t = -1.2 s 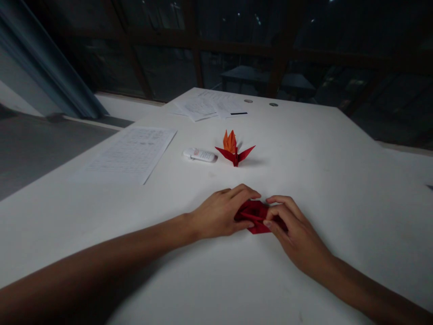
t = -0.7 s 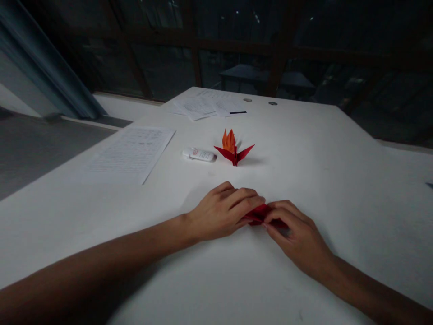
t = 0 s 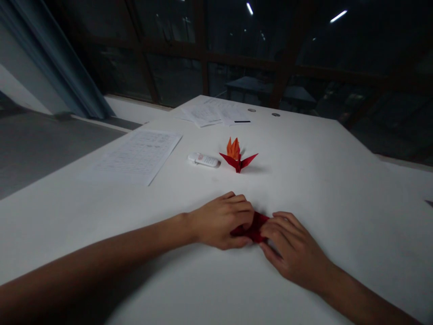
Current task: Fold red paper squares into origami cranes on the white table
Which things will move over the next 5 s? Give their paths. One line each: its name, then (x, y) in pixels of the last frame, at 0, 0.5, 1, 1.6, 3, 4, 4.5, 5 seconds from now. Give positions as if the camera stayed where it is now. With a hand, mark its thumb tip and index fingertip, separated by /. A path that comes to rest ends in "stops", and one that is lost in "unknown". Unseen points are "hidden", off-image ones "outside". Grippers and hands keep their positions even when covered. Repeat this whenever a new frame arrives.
left hand: (250, 245)/(247, 232) (255, 236)/(247, 231) (251, 234)/(259, 212) (255, 241)/(259, 218) (250, 236)/(251, 231) (251, 237)/(253, 233) (253, 234)/(253, 232) (250, 207)/(250, 181)
right hand: (264, 242)/(260, 241) (264, 229)/(260, 228) (263, 229)/(258, 219) (261, 234)/(259, 230) (260, 233)/(255, 233) (261, 232)/(256, 235) (260, 231)/(257, 232) (269, 219)/(270, 222)

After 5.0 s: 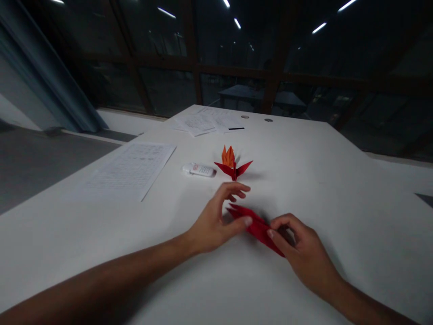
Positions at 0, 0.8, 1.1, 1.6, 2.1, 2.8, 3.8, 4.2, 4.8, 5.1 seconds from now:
partly folded red origami paper: (258, 229) (264, 230) (262, 231) (263, 231) (262, 231) (261, 233) (262, 230) (263, 229) (261, 221) (261, 222)
left hand: (248, 218)/(246, 191) (268, 235)/(255, 237) (264, 234)/(251, 229) (264, 230)/(260, 236) (262, 224)/(255, 222) (264, 227)/(257, 205) (265, 236)/(263, 206) (265, 245)/(263, 203) (263, 232)/(255, 193) (263, 232)/(253, 194)
right hand: (270, 228)/(270, 231) (268, 233)/(275, 235) (267, 231)/(275, 231) (269, 227)/(268, 234) (267, 232)/(269, 237) (267, 230)/(269, 225) (266, 233)/(267, 223) (266, 232)/(268, 217) (265, 234)/(265, 210) (267, 232)/(271, 202)

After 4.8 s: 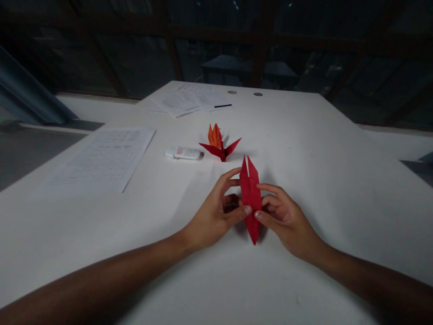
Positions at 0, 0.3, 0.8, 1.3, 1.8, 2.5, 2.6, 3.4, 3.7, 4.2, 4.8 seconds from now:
partly folded red origami paper: (251, 200) (252, 201) (249, 206) (251, 209) (256, 211) (258, 204) (257, 202) (253, 212) (253, 216) (255, 207) (254, 201)
left hand: (253, 209)/(244, 172) (253, 210)/(243, 173) (249, 196)/(242, 175) (255, 208)/(250, 192) (258, 216)/(254, 201) (259, 221)/(253, 192) (258, 217)/(252, 191) (254, 206)/(251, 201) (253, 202)/(250, 209) (257, 213)/(250, 190) (259, 220)/(253, 193)
right hand: (256, 212)/(255, 188) (257, 209)/(261, 180) (253, 216)/(251, 208) (256, 206)/(255, 214) (260, 200)/(261, 213) (260, 199)/(257, 200) (260, 199)/(256, 199) (257, 203)/(256, 209) (258, 207)/(257, 214) (259, 199)/(257, 201) (258, 201)/(257, 194)

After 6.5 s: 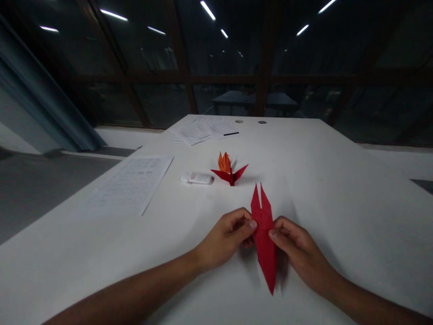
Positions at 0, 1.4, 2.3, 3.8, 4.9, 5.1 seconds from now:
partly folded red origami paper: (265, 236) (265, 251) (264, 252) (264, 256) (264, 238) (259, 237)
left hand: (261, 224)/(255, 233) (259, 225)/(253, 231) (261, 226)/(254, 226) (261, 225)/(254, 215) (264, 228)/(251, 210) (261, 226)/(251, 219)
right hand: (270, 230)/(274, 244) (267, 238)/(278, 255) (267, 238)/(277, 254) (268, 231)/(277, 251) (269, 231)/(269, 224) (267, 230)/(271, 230)

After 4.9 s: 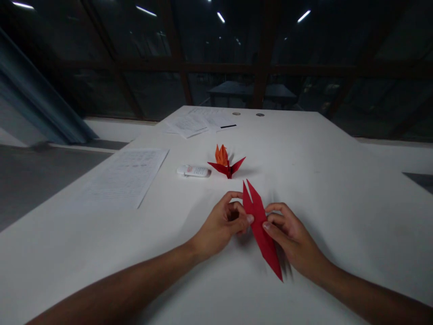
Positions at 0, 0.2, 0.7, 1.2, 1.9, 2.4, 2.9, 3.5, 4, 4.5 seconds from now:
partly folded red origami paper: (260, 227) (256, 227) (261, 225) (255, 227) (260, 233) (261, 229) (263, 230) (261, 222) (264, 245) (272, 241)
left hand: (261, 218)/(248, 201) (258, 216)/(248, 210) (254, 212)/(249, 213) (246, 202)/(244, 194) (255, 219)/(256, 215) (260, 223)/(255, 222) (256, 221)/(256, 217) (259, 226)/(261, 215) (259, 228)/(261, 224) (264, 229)/(258, 212)
right hand: (265, 221)/(266, 214) (264, 220)/(267, 220) (266, 217)/(271, 225) (266, 223)/(263, 211) (265, 227)/(266, 224) (264, 221)/(267, 224) (268, 220)/(273, 225) (267, 225)/(264, 214) (267, 227)/(264, 228) (267, 217)/(269, 217)

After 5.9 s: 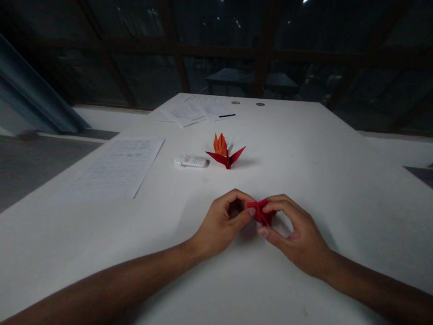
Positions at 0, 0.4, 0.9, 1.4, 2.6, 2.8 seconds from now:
partly folded red origami paper: (261, 213) (265, 227) (256, 199) (260, 203) stops
left hand: (257, 210)/(255, 208) (260, 217)/(256, 199) (248, 196)/(240, 183) (261, 214)/(256, 200) (254, 206)/(254, 201) (255, 205)/(255, 201)
right hand: (260, 227)/(261, 215) (263, 216)/(261, 205) (274, 196)/(263, 197) (273, 201)/(271, 193) (276, 200)/(276, 196) (279, 199)/(278, 197)

